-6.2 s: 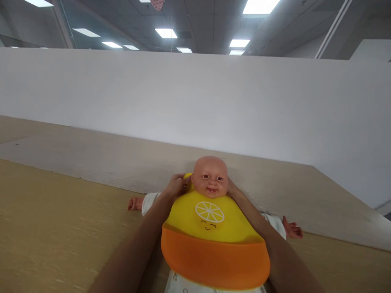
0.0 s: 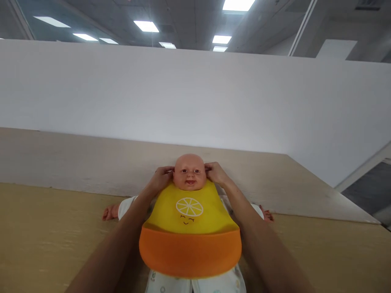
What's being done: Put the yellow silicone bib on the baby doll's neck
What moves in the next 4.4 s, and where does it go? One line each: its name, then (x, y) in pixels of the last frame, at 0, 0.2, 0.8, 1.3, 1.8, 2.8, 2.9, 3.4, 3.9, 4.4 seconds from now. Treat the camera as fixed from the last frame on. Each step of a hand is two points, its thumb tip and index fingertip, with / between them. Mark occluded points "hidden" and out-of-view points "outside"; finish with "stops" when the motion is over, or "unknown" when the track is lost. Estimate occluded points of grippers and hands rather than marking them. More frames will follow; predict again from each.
yellow silicone bib with orange pocket: (190, 224) (188, 219) (185, 216) (186, 213) (190, 206) stops
left hand: (176, 174)/(181, 173) (177, 173)/(180, 174) (174, 175)/(177, 179) (174, 177)/(177, 176) (173, 186)/(174, 183) (166, 239)/(172, 220) (165, 236)/(171, 220) (163, 265)/(170, 236) (130, 221)/(136, 204) (132, 230)/(137, 210)
right hand: (206, 176)/(198, 175) (206, 177)/(198, 175) (204, 179)/(198, 178) (205, 178)/(201, 177) (215, 191)/(213, 184) (225, 228)/(219, 206) (222, 225)/(216, 203) (238, 237)/(234, 213) (251, 227)/(252, 207) (254, 234)/(249, 211)

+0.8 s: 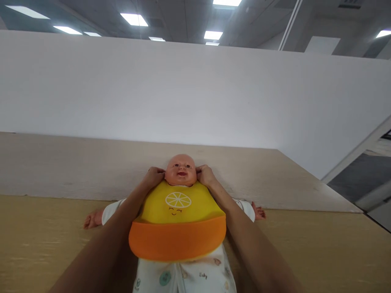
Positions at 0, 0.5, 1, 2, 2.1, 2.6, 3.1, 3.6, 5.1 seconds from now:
yellow silicone bib with orange pocket: (178, 216) (179, 214) (181, 208) (181, 210) (180, 211) (178, 209) stops
left hand: (165, 176)/(168, 179) (164, 178)/(168, 176) (161, 189)/(163, 185) (154, 245)/(161, 224) (152, 243)/(159, 224) (148, 275)/(157, 243) (116, 227)/(122, 209) (118, 237)/(124, 216) unknown
right hand: (197, 178)/(190, 177) (197, 177)/(193, 176) (206, 191)/(204, 183) (215, 229)/(210, 206) (213, 226)/(207, 203) (229, 237)/(226, 212) (243, 224)/(243, 204) (246, 232)/(241, 208) outside/(226, 277)

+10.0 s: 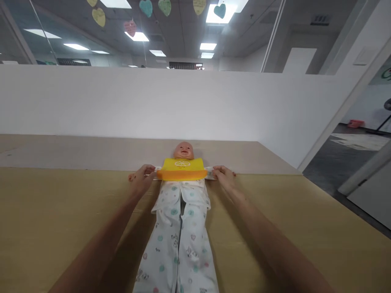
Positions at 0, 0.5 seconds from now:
right hand: (214, 172)/(213, 170) (197, 153)/(194, 155)

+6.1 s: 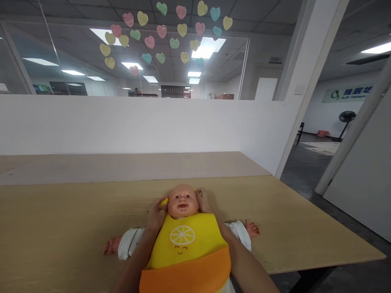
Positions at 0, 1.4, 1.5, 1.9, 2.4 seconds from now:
left hand: (167, 205)/(168, 198) (162, 200)/(158, 201) (162, 201)/(158, 202) (169, 218)/(170, 216) (174, 222)/(166, 200)

